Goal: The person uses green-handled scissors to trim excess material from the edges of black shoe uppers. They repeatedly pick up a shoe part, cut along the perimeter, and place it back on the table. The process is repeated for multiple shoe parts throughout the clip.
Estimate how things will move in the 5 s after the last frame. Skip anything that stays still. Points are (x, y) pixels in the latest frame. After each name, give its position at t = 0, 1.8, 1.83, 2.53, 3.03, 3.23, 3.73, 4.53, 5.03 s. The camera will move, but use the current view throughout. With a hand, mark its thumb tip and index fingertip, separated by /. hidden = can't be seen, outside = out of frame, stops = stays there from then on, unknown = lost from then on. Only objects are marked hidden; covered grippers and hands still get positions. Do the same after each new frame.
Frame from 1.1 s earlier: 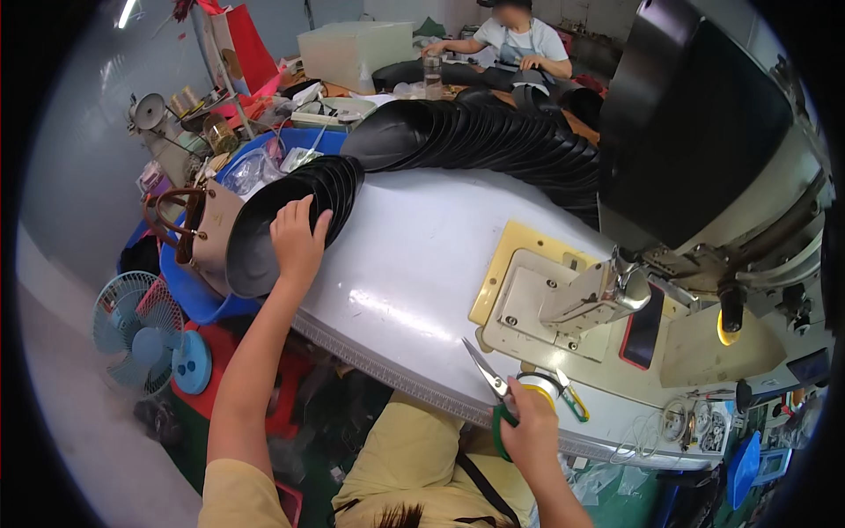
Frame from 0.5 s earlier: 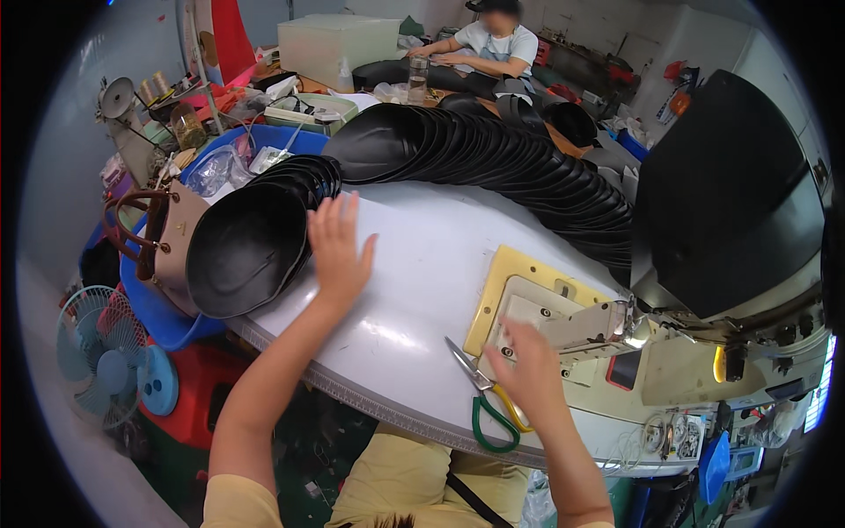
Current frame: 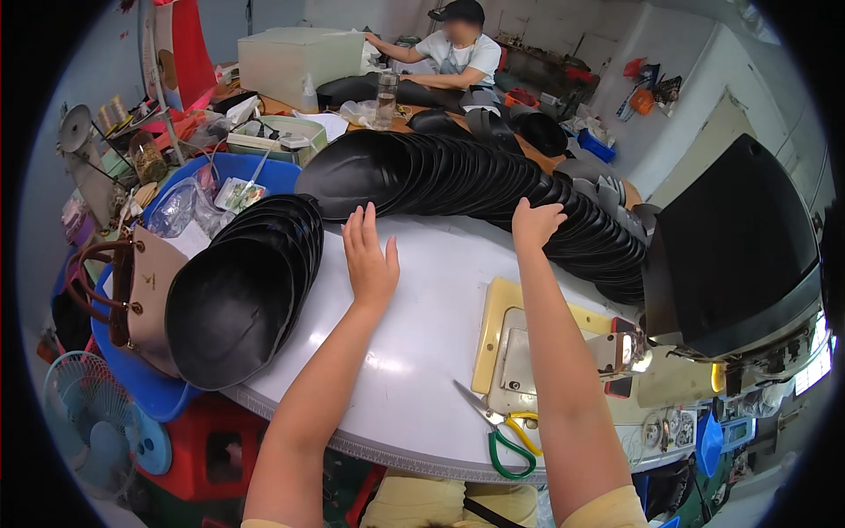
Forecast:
green and yellow handled scissors: (499, 424) (499, 424) (499, 424) (499, 424) (480, 416) (482, 421) (534, 468) (521, 508) (531, 512)
stack of black shoe uppers: (422, 174) (418, 275) (406, 275) (394, 313) (411, 314) (431, 297) (433, 311) stops
black shoe upper: (351, 174) (401, 309) (390, 307) (381, 354) (382, 332) (410, 311) (409, 379) (471, 434) (480, 438)
left hand: (391, 239)/(371, 205) (388, 244)/(429, 243) (387, 244)/(422, 243) (303, 337)/(322, 323) (392, 411)/(351, 369) (412, 380)/(376, 330) (456, 466)/(380, 432) (531, 480)/(533, 460) (542, 470)/(541, 454)
right hand: (523, 198)/(563, 204) (472, 371)/(463, 352) (471, 371)/(461, 351) (479, 402)/(473, 383) (510, 450)/(515, 419) (509, 456)/(516, 422) (523, 508)/(534, 471) outside/(532, 499) outside/(537, 504)

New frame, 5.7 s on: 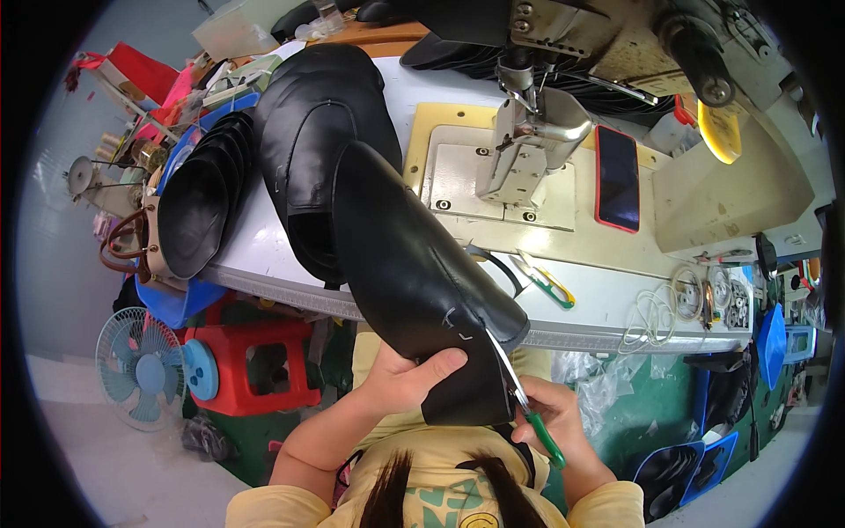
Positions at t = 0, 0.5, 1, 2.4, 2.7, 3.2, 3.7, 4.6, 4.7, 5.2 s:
green and yellow handled scissors: (523, 400) (529, 402) (524, 423) (538, 382) (541, 392) (546, 409) (543, 411) (535, 419) (529, 419) (525, 418)
black shoe upper: (425, 288) (440, 298) (403, 433) (483, 370) (471, 374) (454, 369) (405, 353) stops
left hand: (461, 355)/(465, 328) (456, 376)/(455, 338) (435, 409)/(457, 400) (498, 342)/(483, 332) (481, 351)/(473, 334) (395, 354)/(411, 329) (366, 357)/(366, 312) (361, 363)/(364, 323) (365, 368)/(370, 330) (365, 373)/(376, 327)
right hand: (503, 441)/(502, 389) (508, 441)/(518, 390) (549, 435)/(529, 404) (518, 420)/(518, 350) (518, 428)/(526, 362) (529, 448)/(526, 392) (524, 455)/(524, 397) (522, 464)/(517, 413) (518, 462)/(513, 412) (513, 460)/(508, 412)

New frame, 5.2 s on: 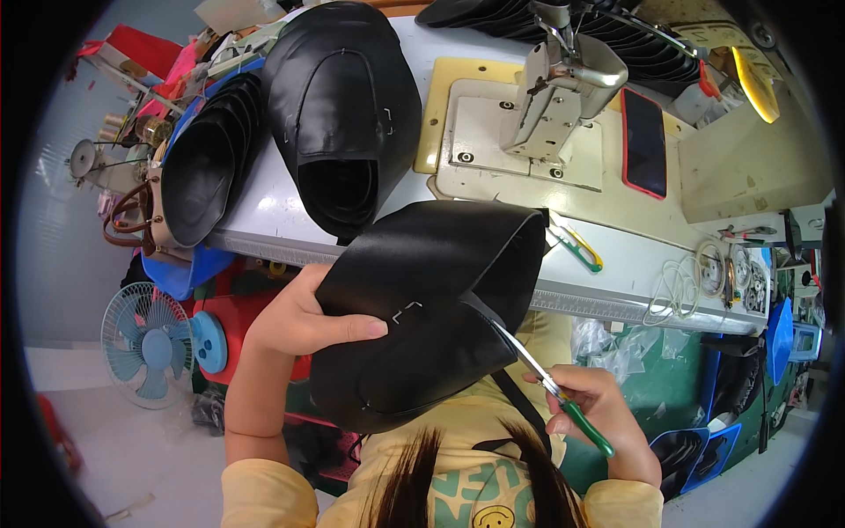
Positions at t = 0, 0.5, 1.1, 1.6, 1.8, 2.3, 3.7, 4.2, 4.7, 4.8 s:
green and yellow handled scissors: (553, 389) (559, 393) (564, 398) (569, 406) (569, 410) (555, 410) (528, 373) (531, 367) (590, 349) (615, 339)
black shoe upper: (422, 314) (429, 317) (418, 334) (407, 361) (399, 370) (387, 373) (413, 302) (426, 296) (467, 321) (442, 339)
left hand: (381, 336)/(395, 284) (388, 346)/(400, 301) (397, 327)/(426, 282) (415, 350)/(446, 320) (424, 357)/(455, 331) (439, 360)/(462, 347) (430, 342)/(440, 314) (452, 348)/(459, 303) (457, 357)/(476, 315) (388, 355)/(424, 340)
right hand: (538, 436)/(534, 382) (542, 443)/(540, 386) (546, 445)/(548, 389) (564, 454)/(553, 397) (568, 456)/(556, 400) (554, 453)/(543, 401) (496, 416)/(515, 336) (491, 405)/(526, 326) (556, 382)/(570, 326) (573, 361)/(594, 306)

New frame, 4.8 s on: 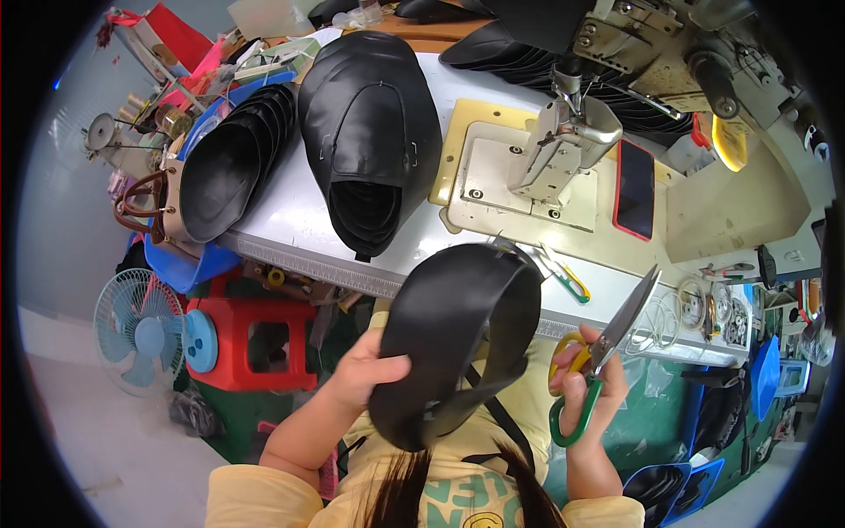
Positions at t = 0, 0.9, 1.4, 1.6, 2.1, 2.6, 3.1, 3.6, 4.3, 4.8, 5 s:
green and yellow handled scissors: (597, 356) (550, 337) (484, 332) (458, 331) (458, 339) (500, 362) (535, 379) (539, 381) (536, 395) (536, 405) (534, 422)
black shoe upper: (452, 343) (231, 167) (245, 141) stops
black shoe upper: (368, 149) (368, 149) (368, 149) (368, 149) (349, 208) (423, 270) (466, 275) (466, 279) (458, 289) (450, 293) (427, 319)
left hand: (399, 358)/(431, 348) (293, 141)/(278, 130) (338, 202)/(296, 157) (350, 219)/(308, 189) (373, 281)/(284, 238) (414, 305)/(427, 274) (483, 299)/(491, 276) (483, 308)/(489, 284) (476, 348)/(490, 320) (447, 369)/(454, 337) (279, 393)/(285, 352)
right hand: (559, 374)/(579, 329) (524, 363)/(537, 325) (464, 372)/(472, 315) (439, 370)/(445, 308) (441, 377)/(451, 314) (475, 404)/(491, 337) (513, 413)/(516, 360) (513, 414)/(522, 367) (516, 437)/(512, 381) (513, 447)/(519, 394) (522, 456)/(529, 406)

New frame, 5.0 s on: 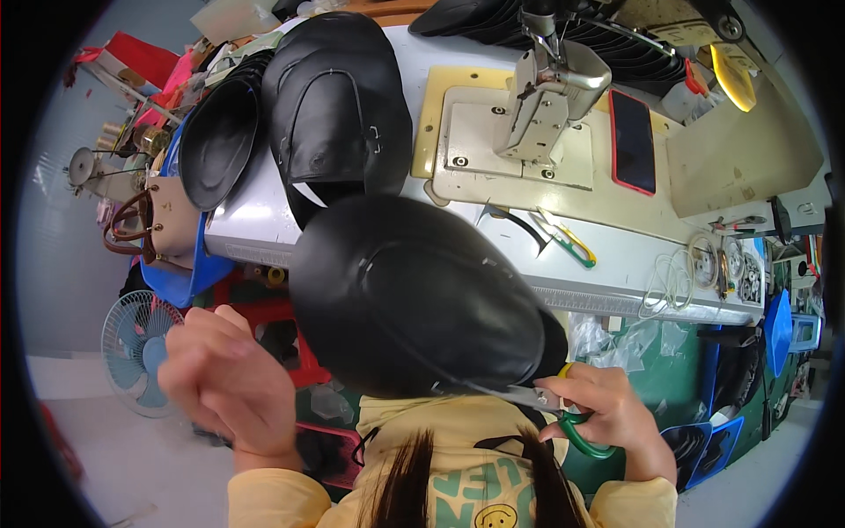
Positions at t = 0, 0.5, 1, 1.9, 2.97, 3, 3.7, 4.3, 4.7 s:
green and yellow handled scissors: (549, 403) (523, 437) (573, 386) (556, 369) (564, 378) (564, 378) (582, 384) (571, 378) (564, 380)
black shoe upper: (422, 301) (389, 453) (490, 351) (504, 350) (469, 358) (465, 355) (437, 307) (446, 302) (442, 300)
left hand: (256, 404)/(259, 358) (415, 427)/(441, 405) (457, 354)/(448, 334) (514, 324)/(498, 310) (493, 335)/(505, 299) (492, 326)/(503, 281) (391, 316)/(392, 257) (397, 317)/(397, 258) (393, 317)/(395, 267)
right hand: (540, 441)/(543, 386) (541, 455)/(528, 419) (558, 422)/(576, 360) (534, 416)/(531, 339) (537, 425)/(546, 357) (538, 424)/(547, 358) (564, 430)/(562, 372) (553, 418)/(544, 362) (544, 419)/(540, 365)

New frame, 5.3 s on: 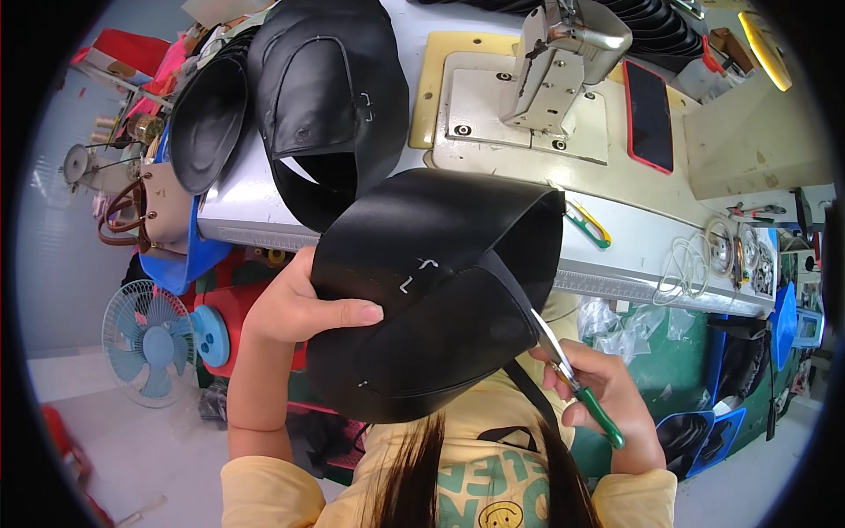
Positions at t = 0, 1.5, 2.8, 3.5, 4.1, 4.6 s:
green and yellow handled scissors: (570, 378) (540, 391) (554, 408) (542, 422) (583, 412) (536, 336)
black shoe upper: (426, 296) (414, 300) (406, 371) (412, 387) (478, 347) (433, 282)
left hand: (379, 318)/(390, 268) (333, 322)/(398, 273) (444, 360)/(472, 347) (456, 383)/(481, 376) (427, 377)/(423, 356) (419, 317)/(432, 259)
right hand: (554, 425)/(537, 359) (526, 441)/(521, 382) (551, 451)/(539, 396) (540, 456)/(531, 416) (576, 449)/(579, 393) (508, 384)/(532, 304)

